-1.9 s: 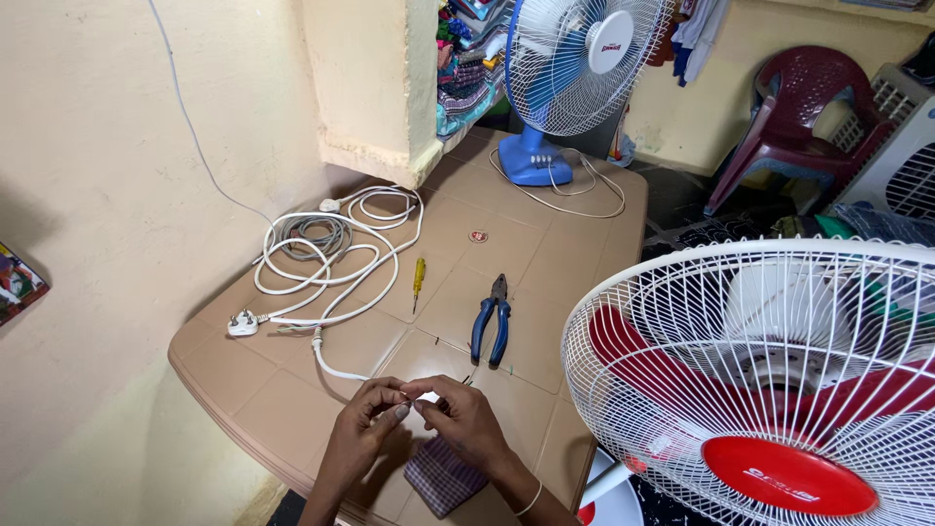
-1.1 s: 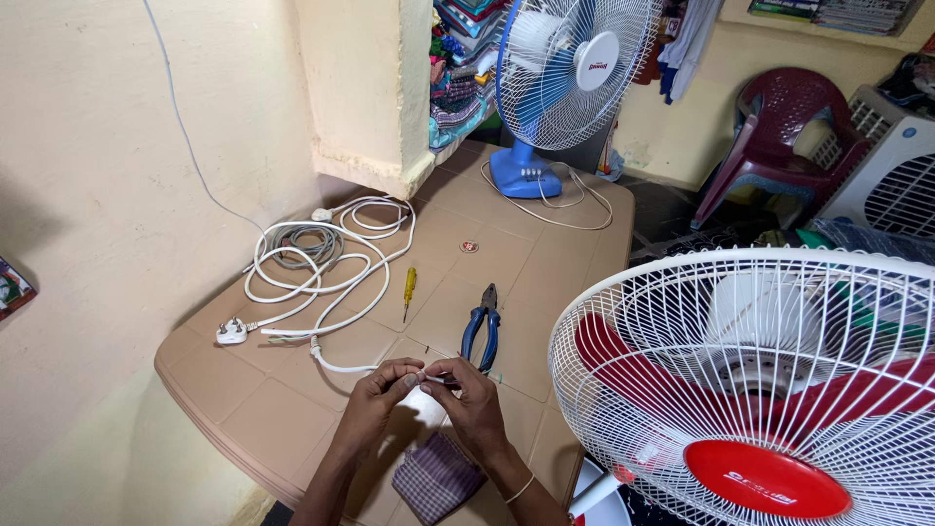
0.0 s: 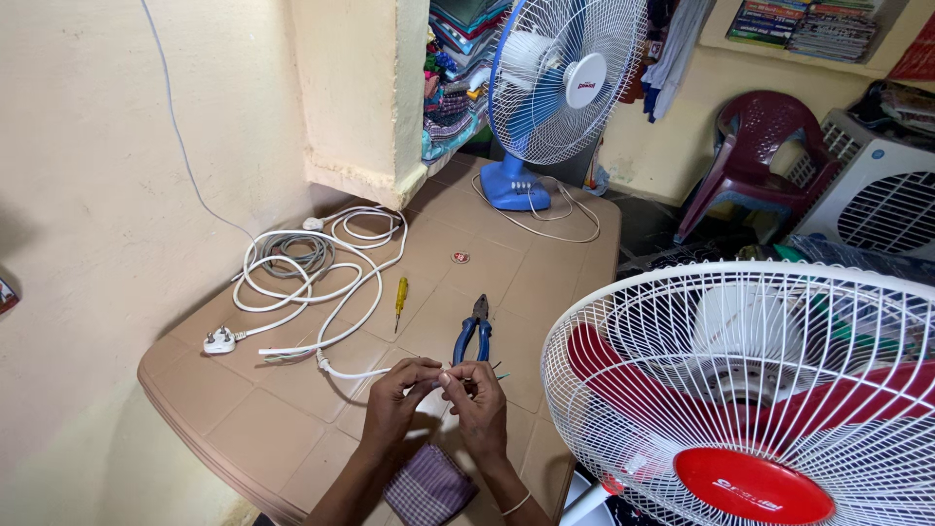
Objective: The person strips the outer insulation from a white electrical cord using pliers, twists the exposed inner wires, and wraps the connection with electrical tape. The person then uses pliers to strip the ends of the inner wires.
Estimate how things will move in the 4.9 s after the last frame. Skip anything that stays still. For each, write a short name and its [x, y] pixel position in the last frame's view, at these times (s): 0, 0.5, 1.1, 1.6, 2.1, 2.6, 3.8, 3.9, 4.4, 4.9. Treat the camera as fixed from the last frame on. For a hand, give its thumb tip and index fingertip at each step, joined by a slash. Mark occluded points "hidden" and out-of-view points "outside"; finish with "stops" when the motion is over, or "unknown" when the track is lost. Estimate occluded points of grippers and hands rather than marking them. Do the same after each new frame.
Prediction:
white electrical cord: [321, 359] [317, 354] [296, 353] [281, 348] [289, 349] stops
left hand: [435, 383]/[439, 372] [429, 375]/[429, 365] [388, 369]/[386, 355] [352, 381]/[351, 372] [370, 387]/[365, 381] [365, 386]/[361, 383] [366, 386]/[374, 384] stops
right hand: [445, 376]/[446, 379] [451, 365]/[443, 355] [401, 354]/[395, 358] [376, 366]/[371, 367] [382, 368]/[379, 371] [384, 370]/[379, 373] [389, 372]/[380, 373] [391, 376]/[380, 377] [380, 384]/[376, 374] [385, 375]/[384, 377]

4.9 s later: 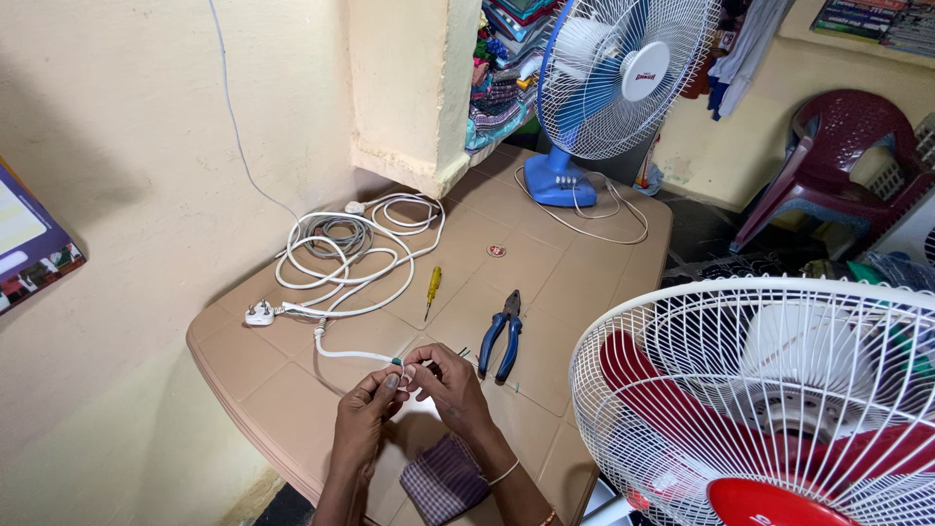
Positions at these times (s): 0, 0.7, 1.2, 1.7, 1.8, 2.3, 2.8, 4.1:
white electrical cord: [318, 333] [318, 332] [319, 335] [321, 334] [321, 334] [317, 336] [317, 333] [339, 345]
left hand: [393, 377]/[403, 373] [396, 379]/[405, 372] [395, 378]/[403, 376] [413, 387]/[392, 352] [413, 383]/[396, 352] [387, 377]/[377, 362] [381, 387]/[383, 353] [391, 398]/[391, 382]
right hand: [409, 365]/[408, 367] [411, 364]/[411, 367] [418, 356]/[415, 362] [422, 351]/[418, 357] [423, 351]/[419, 354] [417, 356]/[409, 358] [415, 359]/[410, 354] [419, 378]/[413, 372]

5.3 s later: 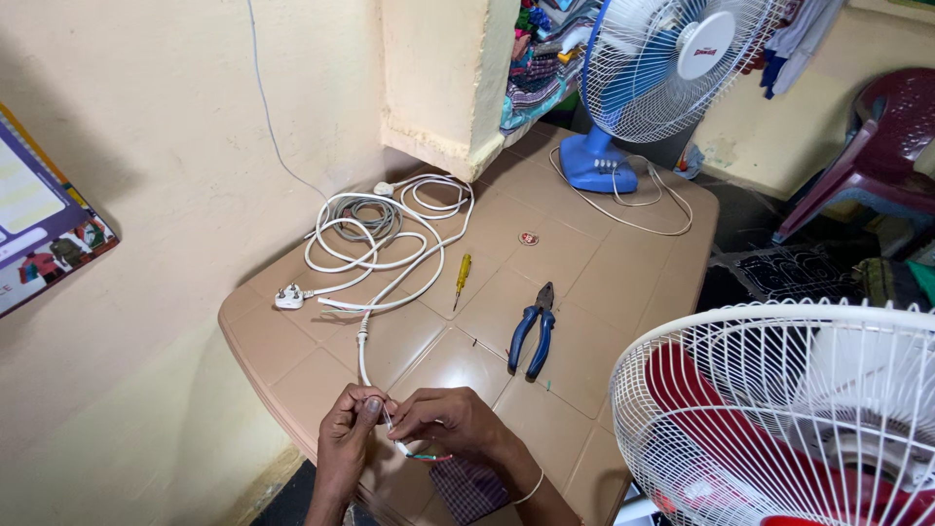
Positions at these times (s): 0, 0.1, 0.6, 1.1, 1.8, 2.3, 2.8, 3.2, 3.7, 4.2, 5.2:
left hand: [374, 400]/[385, 399] [376, 401]/[386, 402] [370, 419]/[378, 417] [403, 452]/[408, 432] [390, 456]/[394, 440] [403, 471]/[411, 435] [400, 453]/[404, 451] [405, 454]/[407, 444] [414, 454]/[408, 457] [400, 433]/[398, 417] [376, 430]/[383, 419]
right hand: [410, 442]/[398, 431] [404, 439]/[397, 436] [407, 421]/[407, 416] [409, 414]/[410, 413] [407, 476]/[416, 460] [415, 450]/[418, 443] [420, 445]/[423, 440] [420, 440]/[424, 437] [424, 400]/[428, 409] [415, 430]/[409, 429] [410, 420]/[406, 413]

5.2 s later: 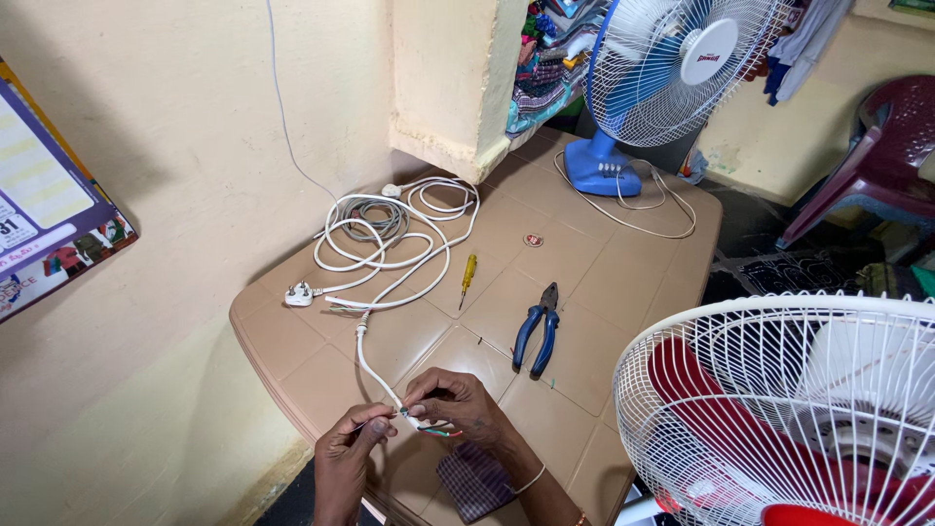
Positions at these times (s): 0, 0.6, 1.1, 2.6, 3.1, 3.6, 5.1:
left hand: [381, 421]/[388, 410] [380, 413]/[385, 404] [382, 428]/[374, 428] [382, 420]/[390, 448] [392, 432]/[392, 411] [390, 418]/[396, 436] [391, 432]/[402, 434]
right hand: [415, 410]/[411, 403] [402, 417]/[401, 415] [399, 427]/[398, 423] [402, 418]/[399, 418] [404, 418]/[402, 415] [404, 415]/[402, 414] [409, 434]/[402, 406]

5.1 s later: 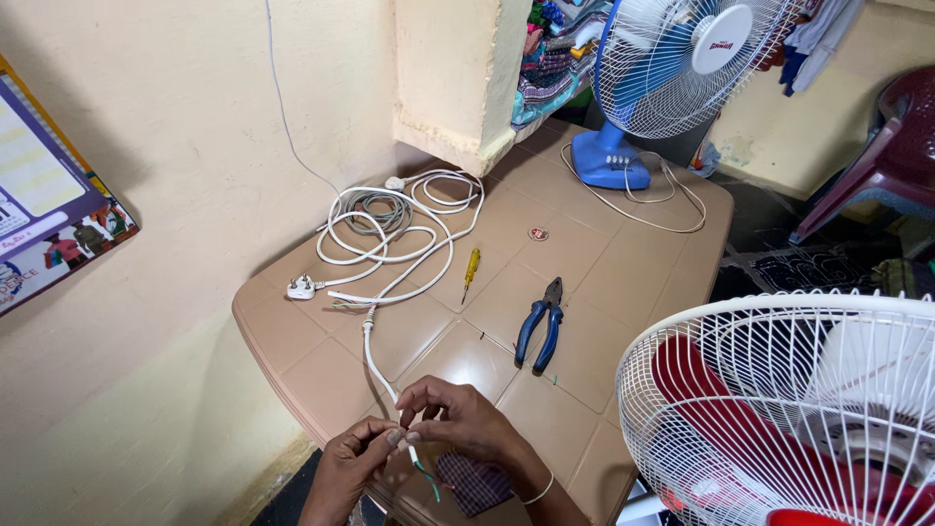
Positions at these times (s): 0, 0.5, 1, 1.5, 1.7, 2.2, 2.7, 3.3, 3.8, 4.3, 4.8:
left hand: [391, 431]/[402, 434] [388, 431]/[394, 437] [388, 436]/[392, 439] [391, 436]/[391, 438] [396, 437]/[389, 434] [386, 431]/[395, 430] [387, 424]/[399, 427] [394, 427]/[402, 427] [395, 436]/[400, 440] [392, 454]/[385, 460] [356, 438]/[356, 410]
right hand: [408, 435]/[401, 406] [403, 433]/[404, 394] [403, 438]/[402, 412] [409, 427]/[404, 420] [414, 428]/[409, 423] [408, 429]/[408, 423] [403, 437]/[412, 427] [421, 402]/[425, 404] [426, 427]/[428, 428] [438, 435]/[443, 431] [437, 432]/[441, 430]

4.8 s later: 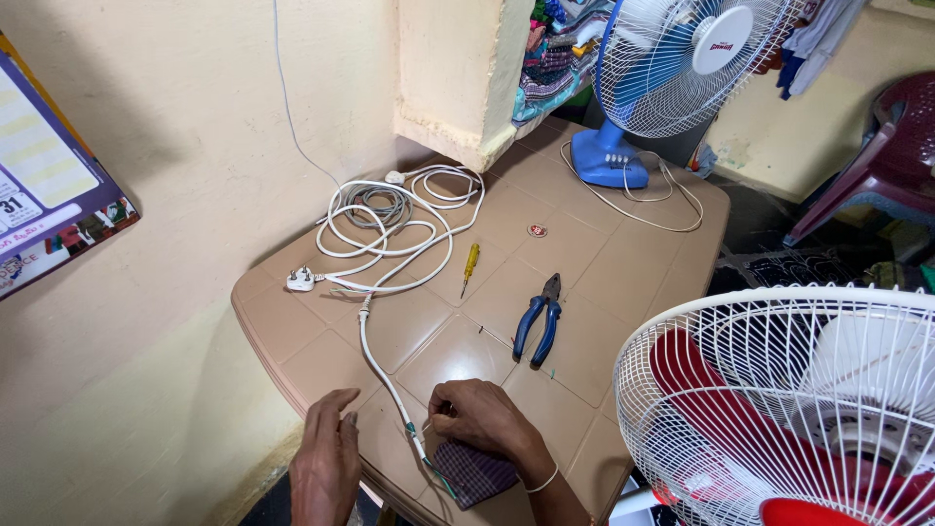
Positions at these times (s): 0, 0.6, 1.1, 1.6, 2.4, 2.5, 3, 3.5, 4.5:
left hand: [357, 425]/[357, 398] [412, 443]/[406, 434] [389, 441]/[392, 434] [385, 427]/[387, 427] [404, 429]/[407, 427] [398, 422]/[403, 426] [388, 402]/[395, 404] [387, 406]/[391, 412] [393, 411]/[390, 416]
right hand: [437, 420]/[441, 419] [421, 412]/[430, 411] [401, 425]/[402, 426] [386, 429]/[390, 423] [398, 414]/[406, 411] [395, 404]/[403, 399] [401, 404]/[398, 399] [401, 415]/[409, 410] [409, 408]/[410, 402]

